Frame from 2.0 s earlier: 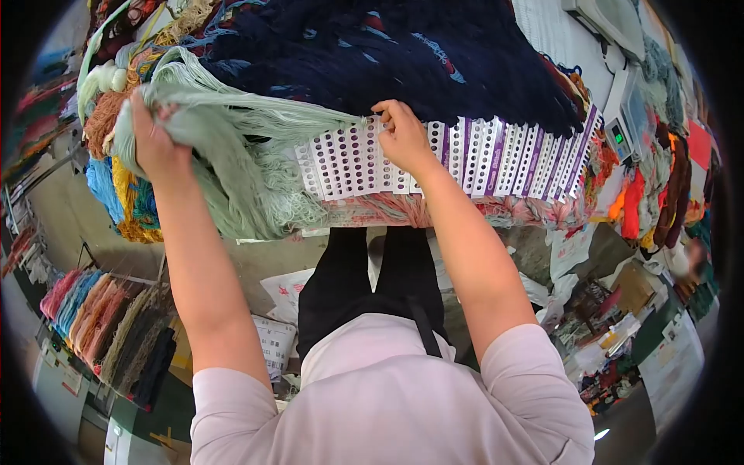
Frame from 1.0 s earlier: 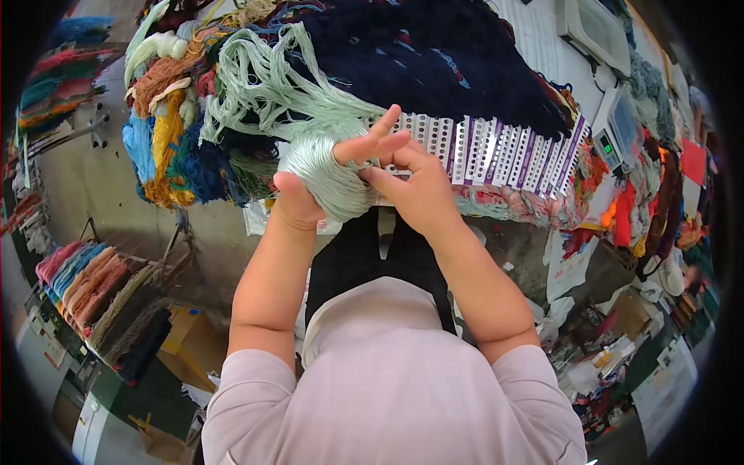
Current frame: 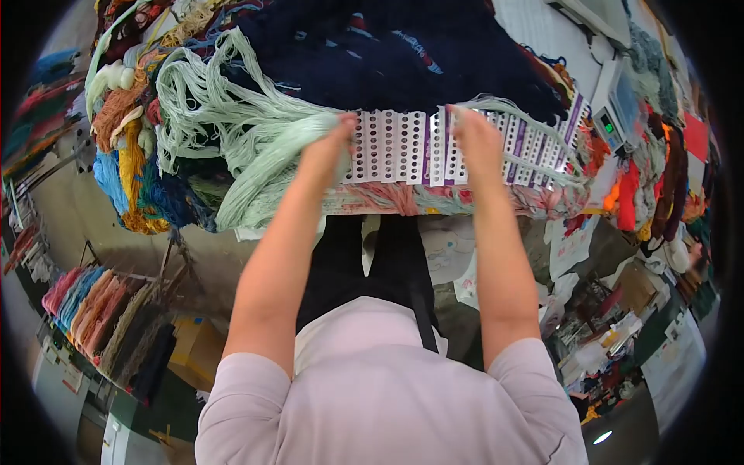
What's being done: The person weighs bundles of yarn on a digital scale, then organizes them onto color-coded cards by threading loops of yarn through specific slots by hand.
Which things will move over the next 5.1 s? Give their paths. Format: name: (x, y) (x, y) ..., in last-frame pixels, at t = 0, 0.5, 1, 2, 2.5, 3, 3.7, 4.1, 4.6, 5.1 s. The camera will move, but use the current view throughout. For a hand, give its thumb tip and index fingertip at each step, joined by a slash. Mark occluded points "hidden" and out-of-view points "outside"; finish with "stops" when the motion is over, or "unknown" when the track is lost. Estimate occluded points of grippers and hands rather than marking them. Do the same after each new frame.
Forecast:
large mint green yarn hank: (285, 149) (304, 141) (305, 138) (315, 137) (279, 141) (260, 152) (225, 182) (239, 188) (219, 196) (183, 194)
thin mint green yarn bundle: (511, 113) (467, 122) (457, 117) (407, 125) (345, 121) (316, 118) hidden hidden hidden hidden
thin mint green yarn bundle: hidden hidden hidden hidden hidden hidden hidden (269, 151) (359, 117) (626, 183)
left hand: (347, 121)/(350, 117) (373, 126)/(373, 126) (373, 116)/(376, 119) (383, 130)/(375, 120) (303, 126)/(296, 127) (232, 123)/(233, 132) (171, 172)/(211, 93) (177, 198)/(264, 96) (168, 195)/(222, 144) (104, 186)/(109, 184)
right hand: (468, 120)/(458, 111) (384, 102)/(385, 99) (380, 123)/(380, 118) (399, 130)/(396, 105) (395, 119)/(397, 112) (388, 117)/(391, 110) (335, 126)/(334, 114) (292, 165)/(297, 156) (456, 88)/(449, 101) (686, 248)/(683, 238)

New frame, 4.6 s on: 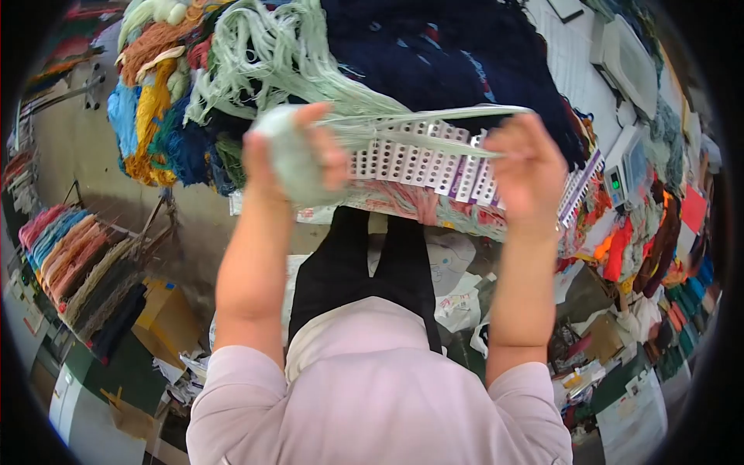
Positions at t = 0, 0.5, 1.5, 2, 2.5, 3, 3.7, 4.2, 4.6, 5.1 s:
large mint green yarn hank: (293, 153) (220, 145) (373, 125) (341, 114) (399, 123) (358, 130) (290, 103) (347, 136) (260, 149) (246, 140)
thin mint green yarn bundle: (448, 122) (624, 235) (510, 146) (450, 131) (464, 140) (422, 119) (371, 88) hidden hidden hidden
thin mint green yarn bundle: hidden hidden hidden hidden hidden hidden hidden hidden (507, 125) (570, 234)
left hand: (230, 135)/(312, 101) (134, 110)/(140, 110) (438, 128)/(437, 137) (371, 87)/(379, 101) (445, 139)/(438, 129) (353, 99)/(349, 101) (245, 46)/(251, 53) (305, 112)/(357, 43) (176, 124)/(181, 120) (159, 103)/(160, 117)
right hand: (536, 125)/(530, 134) (667, 300)/(665, 290) (448, 140)/(447, 133) (451, 143)/(456, 133) (460, 146)/(468, 120) (456, 135)/(459, 130) (440, 132)/(447, 120) (398, 129)/(405, 115) (600, 195)/(598, 195) (654, 268)/(651, 267)

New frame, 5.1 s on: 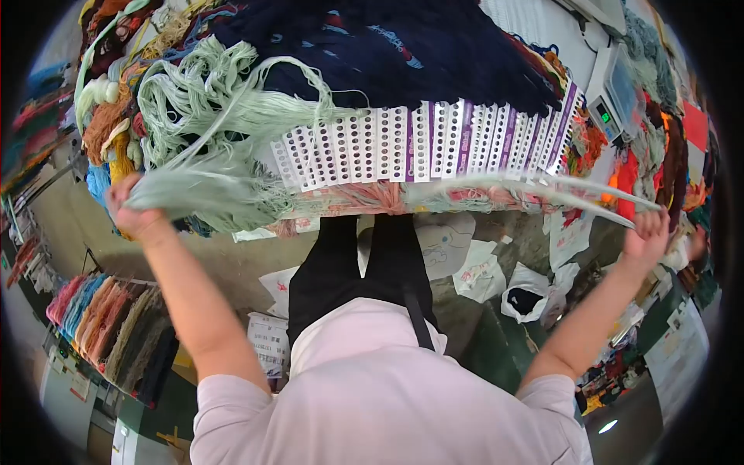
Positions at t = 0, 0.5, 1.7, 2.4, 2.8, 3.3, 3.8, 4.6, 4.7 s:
large mint green yarn hank: (192, 192) (238, 153) (311, 140) (301, 134) (330, 134) (289, 168) (209, 160) (311, 107) (298, 100)
thin mint green yarn bundle: (558, 189) (635, 173) (462, 116) (400, 123) (401, 124) (345, 121) (292, 109) hidden hidden
left hand: (111, 190)/(116, 200) (268, 113)/(276, 105) (380, 119)/(384, 125) (329, 113)/(339, 104) (391, 130)/(379, 119) (263, 138)/(261, 142) (140, 124)/(144, 129) (369, 92)/(374, 77) (342, 83)/(346, 70)
right hand: (665, 211)/(662, 211) (647, 172)/(642, 152) (393, 125)/(391, 121) (407, 130)/(405, 113) (396, 126)/(389, 113) (408, 105)/(411, 106) (389, 119)/(392, 106) (416, 107)/(403, 93) (421, 113)/(410, 93)

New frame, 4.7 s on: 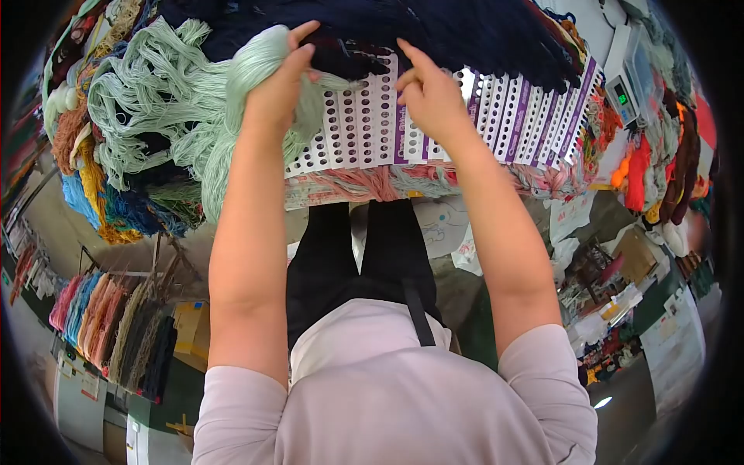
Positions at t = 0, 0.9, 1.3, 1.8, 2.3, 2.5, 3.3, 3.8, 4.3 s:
large mint green yarn hank: (250, 81) (161, 215) (219, 136) (302, 116) (300, 112) (264, 107) (319, 98) (260, 153) (201, 145)
thin mint green yarn bundle: hidden (556, 148) (663, 166) (504, 89) (488, 85) (406, 90) (406, 91) (339, 92) (269, 90)
left hand: (305, 54)/(311, 36) (92, 205)/(103, 212) (228, 98)/(245, 82) (386, 94)/(390, 100) (386, 89)/(386, 97) (303, 64)/(306, 71) (397, 96)/(377, 92) (219, 127)/(223, 126) (135, 111)/(144, 114)
right hand: (412, 85)/(399, 60) (686, 225)/(686, 231) (616, 142)/(606, 118) (400, 83)/(400, 83) (403, 94)/(399, 87) (402, 99)/(400, 83) (397, 95)/(393, 80) (412, 76)/(416, 77) (389, 88)/(391, 73)

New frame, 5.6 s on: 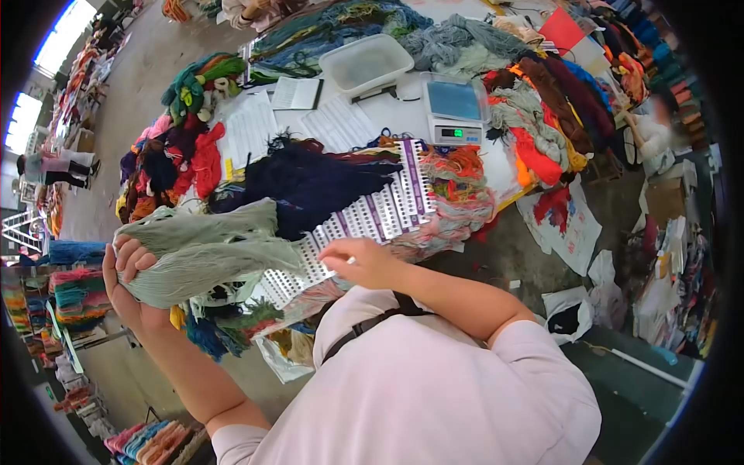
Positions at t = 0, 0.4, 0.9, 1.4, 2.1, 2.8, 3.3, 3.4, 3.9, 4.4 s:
large mint green yarn hank: (186, 256) (316, 203) (359, 182) (349, 155) (345, 163) (352, 178) (356, 170) (358, 170) (368, 181) (242, 253)
thin mint green yarn bundle: hidden hidden hidden hidden hidden (401, 161) (403, 162) (405, 163) (412, 154) (504, 149)
left hand: (104, 251)/(114, 248) (269, 192)/(297, 184) (340, 184)/(362, 176) (369, 168)/(379, 148) (381, 186)/(380, 157) (384, 191)/(371, 146) (400, 170)/(372, 133) (396, 171)/(371, 134) (394, 203)/(401, 173) (153, 257)/(155, 234)
right hand: (328, 263)/(323, 259) (405, 185)/(396, 189) (488, 81)/(463, 70) (382, 184)/(366, 170) (392, 193)/(381, 183) (411, 163)/(403, 163) (412, 168)/(409, 172) (413, 162)/(410, 165) (433, 141)/(431, 151) (594, 122)/(587, 117)

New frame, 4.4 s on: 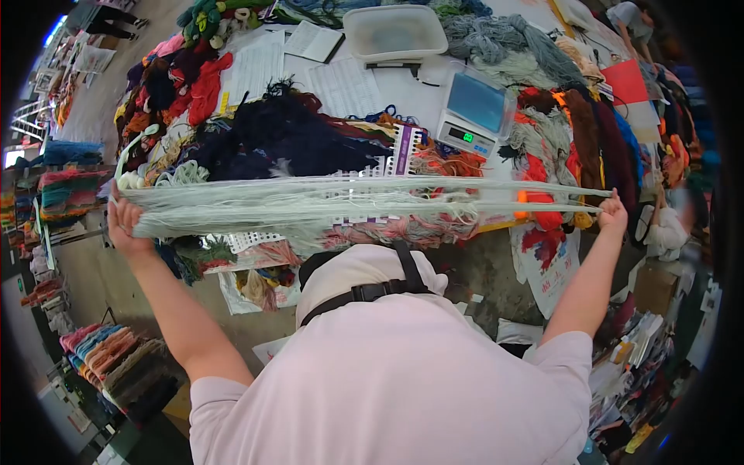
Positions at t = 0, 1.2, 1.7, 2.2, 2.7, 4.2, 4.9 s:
large mint green yarn hank: (192, 209) (334, 188) (342, 167) (372, 168) (348, 166) (291, 195) (307, 194)
thin mint green yarn bundle: (488, 198) (535, 81) (483, 107) (484, 107) (479, 100) (472, 86) (540, 33)
left hand: (111, 203)/(116, 181) (318, 185)/(341, 181) (352, 193)/(351, 178) (344, 168)/(358, 154) (349, 153)/(365, 135) (264, 185)/(271, 190) (266, 185)/(268, 189)
right hand: (617, 194)/(613, 186) (580, 57)/(578, 60) (502, 166)/(499, 166) (503, 145)/(503, 143) (447, 123)/(444, 122) (564, 39)/(533, 40) unknown

